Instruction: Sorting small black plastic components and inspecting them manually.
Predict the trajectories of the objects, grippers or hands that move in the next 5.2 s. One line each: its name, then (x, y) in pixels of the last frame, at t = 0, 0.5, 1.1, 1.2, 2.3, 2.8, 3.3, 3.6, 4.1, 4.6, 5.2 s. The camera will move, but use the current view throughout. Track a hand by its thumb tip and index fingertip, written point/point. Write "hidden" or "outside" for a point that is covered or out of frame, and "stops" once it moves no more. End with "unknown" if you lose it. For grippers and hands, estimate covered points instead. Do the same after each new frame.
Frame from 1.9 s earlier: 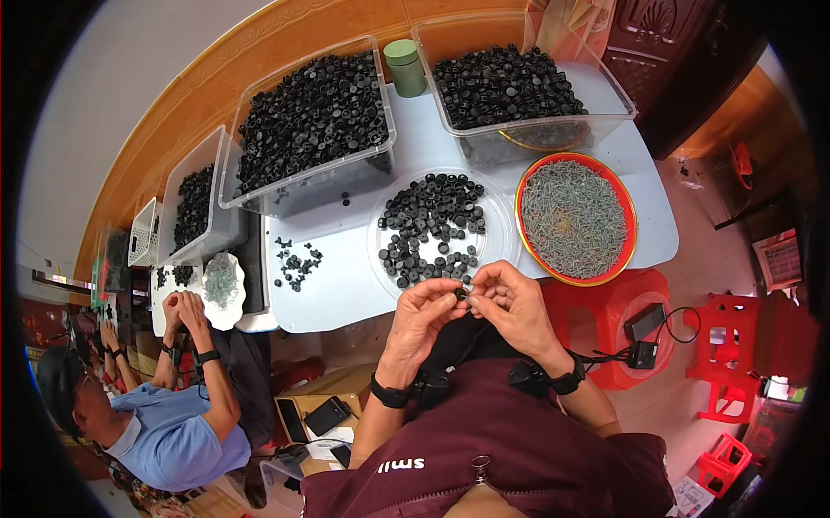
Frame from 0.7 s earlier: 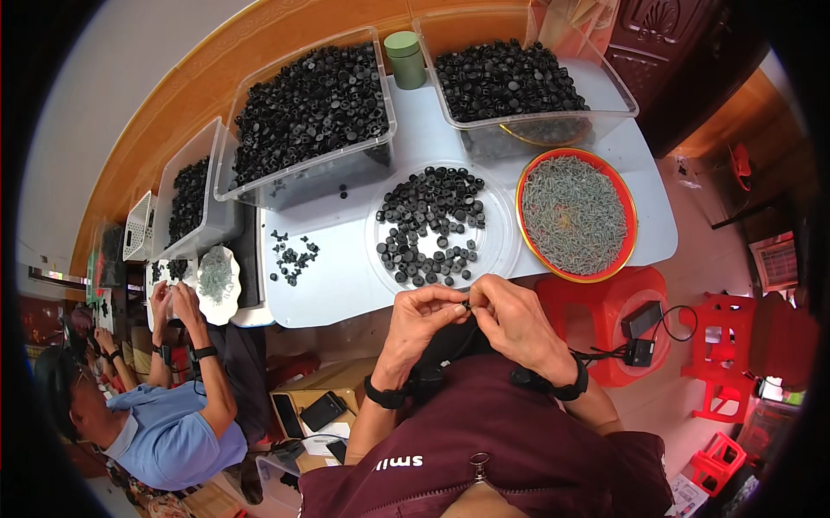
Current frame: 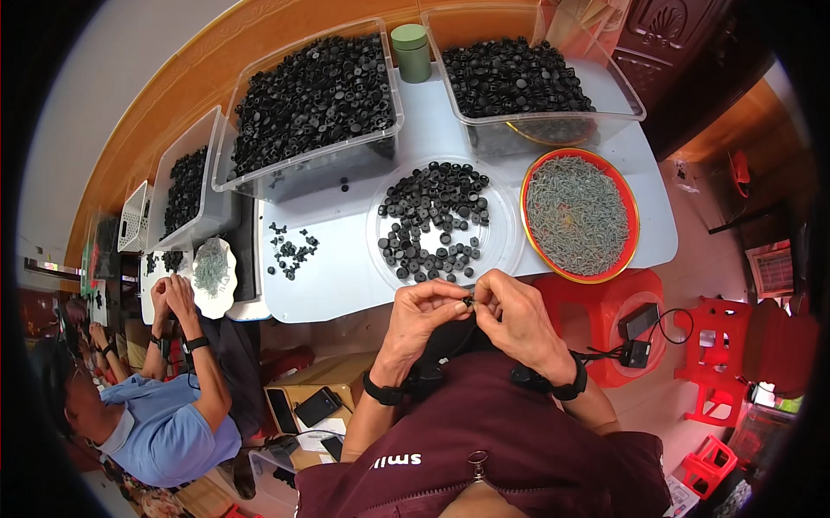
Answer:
right hand: (484, 305)/(488, 297) (484, 303)/(492, 295) (484, 308)/(488, 298) (483, 307)/(487, 298) (474, 302)/(479, 294) (473, 301)/(475, 290) (470, 300)/(467, 296) (471, 301)/(467, 297) (469, 304)/(468, 292) (468, 306)/(464, 297) (467, 307)/(468, 299)

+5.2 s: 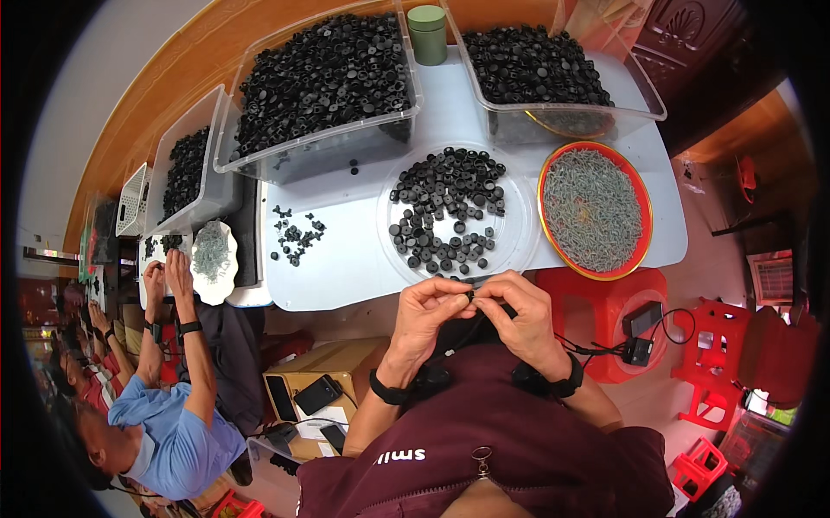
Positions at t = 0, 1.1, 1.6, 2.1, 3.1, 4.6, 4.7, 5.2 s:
small black plastic wheel: (471, 295) (509, 270) (502, 277) (506, 267) (478, 274) (487, 286) (485, 286) (478, 286)
small black plastic wheel: hidden hidden (446, 219) (465, 243) (468, 269) (479, 282) stops
left hand: (462, 298)/(466, 286) (453, 244)/(452, 233) (450, 229)/(448, 215) (456, 248)/(461, 229) (456, 273)/(465, 255) (469, 290)/(473, 271) (468, 291)/(472, 272) (463, 287)/(467, 269)
right hand: (480, 300)/(481, 292) (506, 276)/(502, 264) (500, 282)/(504, 270) (506, 276)/(506, 261) (483, 278)/(481, 262) (487, 293)/(495, 284) (487, 294)/(495, 284) (484, 292)/(487, 280)

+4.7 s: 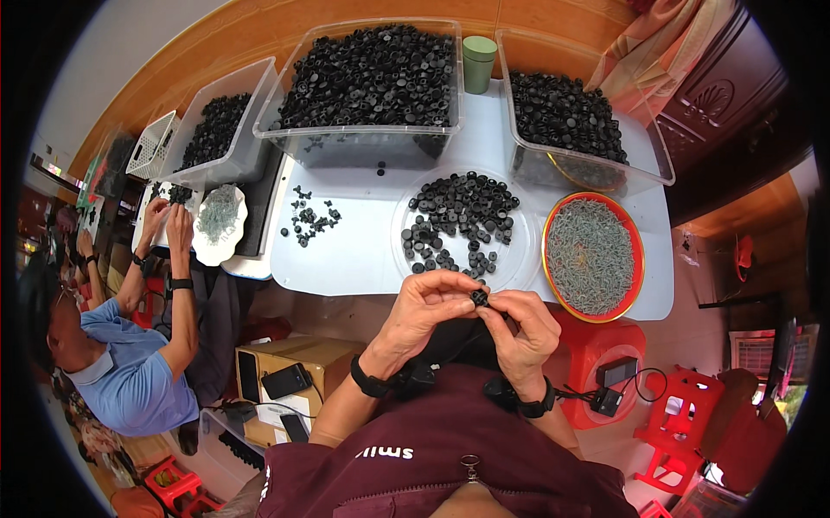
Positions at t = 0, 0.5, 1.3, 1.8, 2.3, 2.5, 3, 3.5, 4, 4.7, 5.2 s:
left hand: (467, 302)/(474, 286) (463, 297)/(470, 282) (470, 299)/(478, 289) (473, 296)/(481, 287) (476, 294)/(484, 282) (476, 295)/(485, 282) (473, 294)/(483, 282) (482, 296)/(490, 283) (480, 299)/(488, 288) (476, 301)/(487, 292) (485, 308)/(488, 294)

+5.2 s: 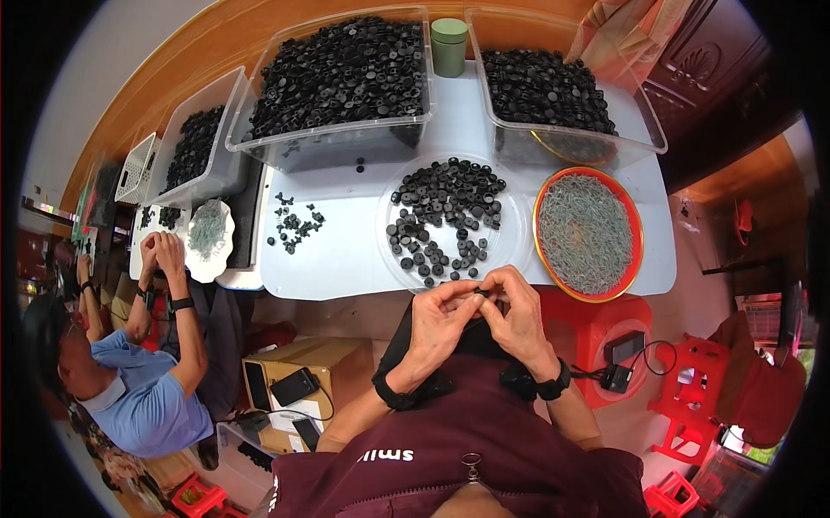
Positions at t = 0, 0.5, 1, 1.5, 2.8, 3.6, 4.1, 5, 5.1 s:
small black plastic wheel: (485, 294) (484, 288) (483, 293) (480, 303) (478, 304) (479, 303) (472, 299) (468, 288) (469, 289)
left hand: (479, 298)/(482, 283) (473, 290)/(480, 277) (472, 297)/(478, 278) (473, 311)/(477, 292) (468, 311)/(474, 291) (466, 310)/(471, 290) (461, 306)/(467, 285) (459, 296)/(466, 283) (460, 296)/(468, 283)
right hand: (479, 298)/(487, 288) (480, 294)/(488, 282) (483, 300)/(489, 287) (486, 306)/(481, 295) (485, 310)/(489, 301) (480, 311)/(487, 307) (478, 307)/(483, 302) (470, 299)/(476, 288) (470, 299)/(476, 287)

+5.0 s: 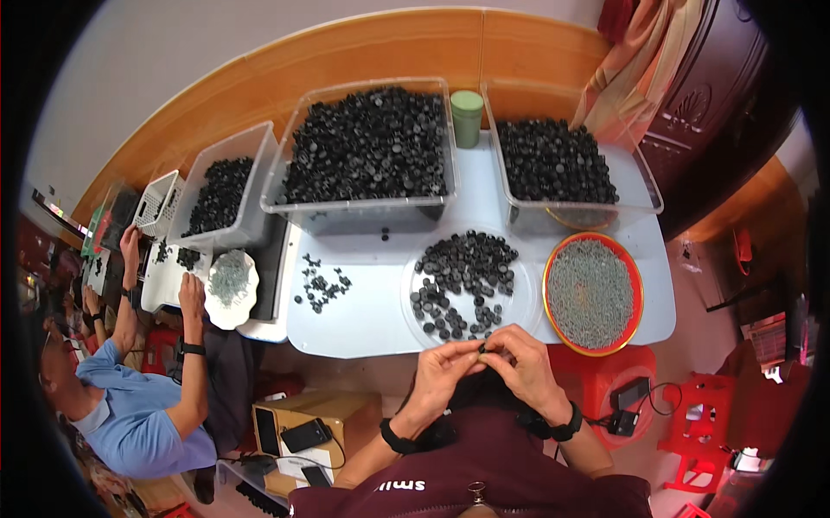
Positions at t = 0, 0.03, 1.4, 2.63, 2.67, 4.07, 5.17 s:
thin metal pin: hidden hidden hidden hidden hidden (573, 285) (480, 347)
left hand: (475, 356)/(482, 344) (475, 356)/(483, 344) (450, 343)/(454, 326) (439, 326)/(446, 317) (443, 325)/(449, 314) (448, 339)/(452, 328) (460, 350)/(464, 335)
right hand: (486, 359)/(491, 348) (486, 358)/(491, 347) (577, 224)/(585, 199) (486, 305)/(485, 290) (486, 307)/(486, 289) (573, 298)/(576, 286) (487, 351)/(485, 343)

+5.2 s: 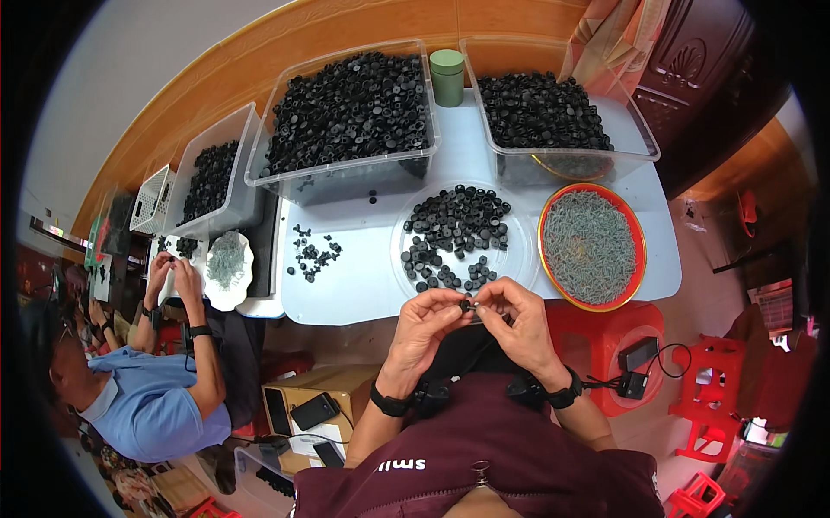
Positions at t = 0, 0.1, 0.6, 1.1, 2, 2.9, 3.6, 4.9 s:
small black plastic wheel: (466, 306) (465, 307) (468, 307) (485, 322) (510, 313) (476, 304) (474, 307) (481, 313)
left hand: (455, 309)/(459, 294) (456, 311)/(459, 296) (462, 314)/(462, 300) (474, 321)/(478, 311) (466, 265)/(463, 250) (451, 306)/(461, 290) (456, 306)/(464, 290) (460, 316)/(467, 300)
right hand: (482, 309)/(479, 300) (483, 309)/(481, 300) (481, 311)/(481, 302) (484, 330)/(491, 318) (504, 318)/(509, 306) (485, 311)/(482, 294) (480, 312)/(476, 296) (482, 322)/(485, 318)

